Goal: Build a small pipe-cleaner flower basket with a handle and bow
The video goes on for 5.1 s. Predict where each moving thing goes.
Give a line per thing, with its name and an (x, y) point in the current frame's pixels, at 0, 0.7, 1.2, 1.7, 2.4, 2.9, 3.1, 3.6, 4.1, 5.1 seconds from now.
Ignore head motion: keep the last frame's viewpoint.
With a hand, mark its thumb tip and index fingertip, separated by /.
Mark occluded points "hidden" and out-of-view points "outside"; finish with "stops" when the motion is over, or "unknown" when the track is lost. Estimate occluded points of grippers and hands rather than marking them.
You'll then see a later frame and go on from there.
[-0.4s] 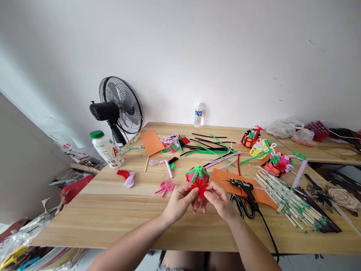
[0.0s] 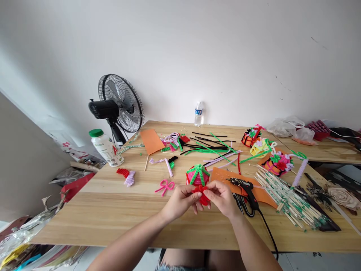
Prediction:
red pipe-cleaner flower: (202, 195) (203, 189) (201, 190) (200, 191) (200, 196) (200, 206) (200, 207) (199, 204) (204, 194) (198, 192)
left hand: (204, 193)/(204, 200) (203, 190)/(201, 199) (203, 190)/(203, 199) (202, 191)/(198, 201) (202, 198)/(199, 206) (200, 208)/(201, 214) (198, 209)/(202, 213) (200, 208)/(204, 211) (205, 193)/(205, 195) (201, 185)/(199, 191)
right hand: (204, 191)/(205, 193) (205, 185)/(206, 187) (204, 186)/(205, 189) (203, 190)/(201, 191) (205, 192)/(201, 190) (204, 200)/(197, 198) (204, 199)/(199, 203) (203, 198)/(198, 201) (206, 186)/(206, 189) (202, 194)/(201, 194)

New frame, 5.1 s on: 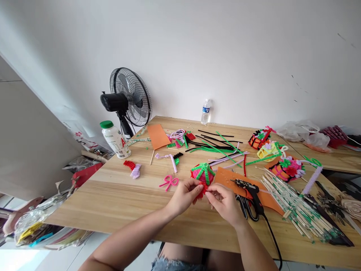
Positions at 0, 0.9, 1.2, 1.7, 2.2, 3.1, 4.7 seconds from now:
left hand: (206, 184)/(203, 190) (208, 195)/(206, 205) (206, 191)/(206, 198) (205, 194)/(205, 201) (207, 194)/(209, 199) (204, 192)/(207, 196) (204, 191)/(209, 186)
right hand: (207, 193)/(206, 193) (210, 193)/(205, 198) (209, 191)/(205, 189) (210, 192)/(204, 190) (212, 191)/(207, 194) (208, 191)/(203, 187) (215, 194)/(208, 189)

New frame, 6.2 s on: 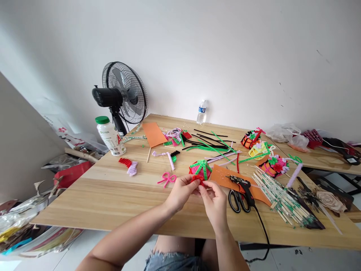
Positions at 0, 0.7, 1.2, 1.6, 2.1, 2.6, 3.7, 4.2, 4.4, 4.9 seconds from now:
red pipe-cleaner flower: (197, 179) (199, 183) (201, 185) (199, 182) (198, 182) (199, 185) (202, 192) (196, 189) (195, 187) (189, 184)
black hot glue gun: (243, 184) (243, 184) (243, 184) (243, 184) (243, 184) (243, 184) (248, 184) (269, 179) (298, 178) (227, 191)
left hand: (204, 180)/(203, 183) (207, 183)/(205, 190) (208, 188)/(207, 180) (207, 184)/(207, 184) (204, 181)/(204, 184) (204, 182)/(201, 188) (207, 193)/(210, 198) unknown
right hand: (201, 186)/(201, 184) (206, 186)/(202, 182) (205, 183)/(203, 184) (204, 180)/(203, 181) (205, 186)/(202, 184) (204, 182)/(198, 185) (246, 189)/(246, 191) (265, 184)/(263, 183) (285, 186)/(279, 180) (225, 201)/(220, 197)

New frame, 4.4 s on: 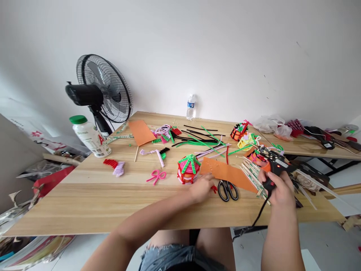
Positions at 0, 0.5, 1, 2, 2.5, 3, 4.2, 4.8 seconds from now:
black hot glue gun: (275, 163) (212, 181) (211, 181) (207, 180) (207, 178) (206, 179) (208, 180) (211, 181)
right hand: (265, 172)/(260, 167) (211, 191)/(207, 188) unknown

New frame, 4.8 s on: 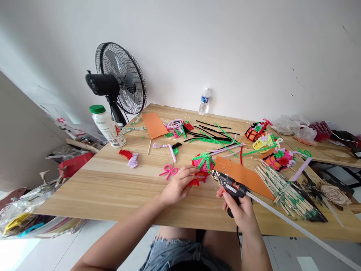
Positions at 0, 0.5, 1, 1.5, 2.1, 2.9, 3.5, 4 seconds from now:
black hot glue gun: (231, 186) (235, 185) (232, 185) (226, 185) (227, 186) (251, 177) (240, 178) hidden
right hand: (225, 193)/(220, 191) (227, 190)/(222, 188) (225, 191)/(219, 187) (219, 190)/(217, 187) (221, 192)/(218, 187) (245, 181)/(237, 180) (229, 182)/(225, 185) unknown

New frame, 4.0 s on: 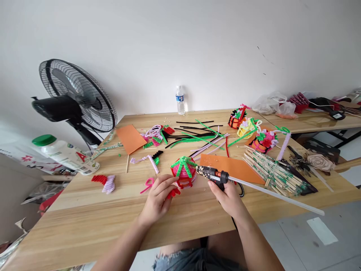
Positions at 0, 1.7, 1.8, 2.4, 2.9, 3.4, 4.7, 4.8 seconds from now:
red pipe-cleaner flower: (174, 193) (174, 192) (174, 192) (166, 189) (161, 185) (182, 198) (181, 188) (180, 186)
black hot glue gun: hidden (216, 174) (217, 174) (275, 163) (234, 162) (227, 170) stops
left hand: (172, 190)/(179, 189) (171, 191)/(179, 190) (171, 191)/(179, 191) (165, 187)/(170, 184) (165, 183)/(168, 189) (189, 196)/(188, 203) (176, 193)/(182, 183) (180, 192)/(182, 181)

